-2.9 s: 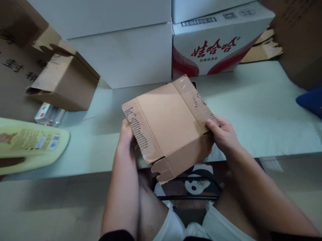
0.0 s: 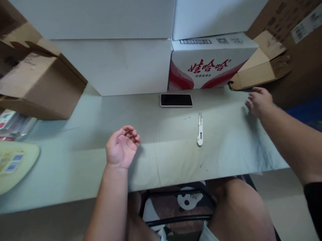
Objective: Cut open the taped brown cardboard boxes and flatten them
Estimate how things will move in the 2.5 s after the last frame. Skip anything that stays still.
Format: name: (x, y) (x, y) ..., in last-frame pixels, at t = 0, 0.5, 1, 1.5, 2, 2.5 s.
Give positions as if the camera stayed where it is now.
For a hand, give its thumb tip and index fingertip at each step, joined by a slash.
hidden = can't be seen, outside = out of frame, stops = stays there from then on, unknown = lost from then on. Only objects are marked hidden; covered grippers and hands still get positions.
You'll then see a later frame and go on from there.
flattened brown cardboard box: (260, 64) (253, 68) (248, 71) stops
taped brown cardboard box: (44, 87) (44, 87) (44, 87) (44, 87) (54, 89) (103, 106)
left hand: (124, 129)/(129, 130) (125, 124)/(130, 125) (127, 123)/(133, 125) (71, 144)/(78, 144) (43, 157)/(40, 160) (26, 170)/(26, 169)

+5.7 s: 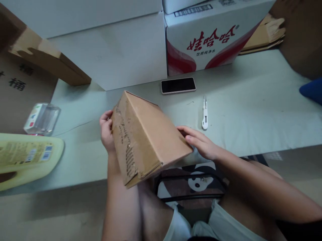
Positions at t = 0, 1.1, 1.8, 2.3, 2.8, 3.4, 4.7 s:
taped brown cardboard box: (146, 137) (163, 131) (161, 132) (158, 134) (160, 136) (161, 134) (178, 137)
right hand: (182, 136)/(170, 130) (187, 133)/(186, 111) (188, 132)/(175, 120) (194, 124)/(178, 117) (182, 129)/(179, 117) (198, 118)/(198, 112) unknown

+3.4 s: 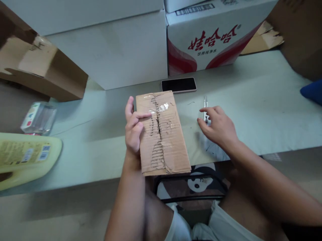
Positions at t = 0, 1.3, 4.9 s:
taped brown cardboard box: (161, 134) (179, 138) (170, 110)
left hand: (140, 120)/(149, 119) (156, 128)/(160, 114) (134, 117)/(136, 115)

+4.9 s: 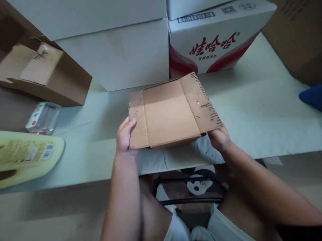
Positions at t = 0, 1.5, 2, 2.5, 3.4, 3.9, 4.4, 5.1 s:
taped brown cardboard box: (171, 112) (170, 112) (159, 126) (153, 131) (164, 125) outside hidden hidden
left hand: (137, 118)/(138, 116) (135, 118)/(134, 116) (119, 113)/(129, 112) (104, 114)/(121, 112) (119, 114)/(127, 112) (118, 116)/(126, 117) (114, 115)/(123, 116) (75, 133)/(84, 129)
right hand: (200, 125)/(194, 130) (205, 116)/(200, 116) (202, 117)/(197, 121) (193, 120)/(194, 121) (196, 141)/(198, 151) (300, 129)/(300, 139) (239, 89)/(241, 86) (136, 111)/(130, 105)

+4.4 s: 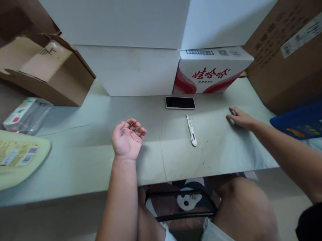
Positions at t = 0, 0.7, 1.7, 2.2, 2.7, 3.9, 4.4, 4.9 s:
taped brown cardboard box: (53, 74) (53, 74) (116, 127) (159, 130) (166, 136) (149, 122) (173, 120) (170, 133)
left hand: (124, 121)/(132, 122) (81, 135)/(92, 133) (28, 166)/(36, 163) (113, 129)/(126, 129) (137, 121)/(129, 117) (129, 122)/(132, 120) (155, 129)/(164, 147) unknown
right hand: (229, 110)/(230, 107) (142, 119)/(136, 112) (143, 142)/(137, 145) (192, 148)/(188, 138) (200, 149)/(193, 139) (187, 162)/(184, 136) (201, 148)/(198, 131) (190, 156)/(186, 146)

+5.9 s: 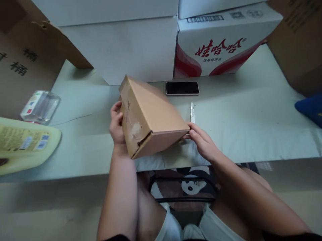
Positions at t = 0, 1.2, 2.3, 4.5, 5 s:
taped brown cardboard box: (150, 117) (162, 119) (181, 111) stops
white utility knife: (192, 113) (190, 122) (261, 160) (255, 159) (232, 154)
left hand: (125, 111)/(123, 104) (140, 114)/(142, 104) (174, 129)/(176, 113) stops
right hand: (188, 130)/(179, 125) (195, 130)/(196, 121) (235, 165)/(227, 160) (237, 157)/(241, 167) (213, 149)/(208, 154)

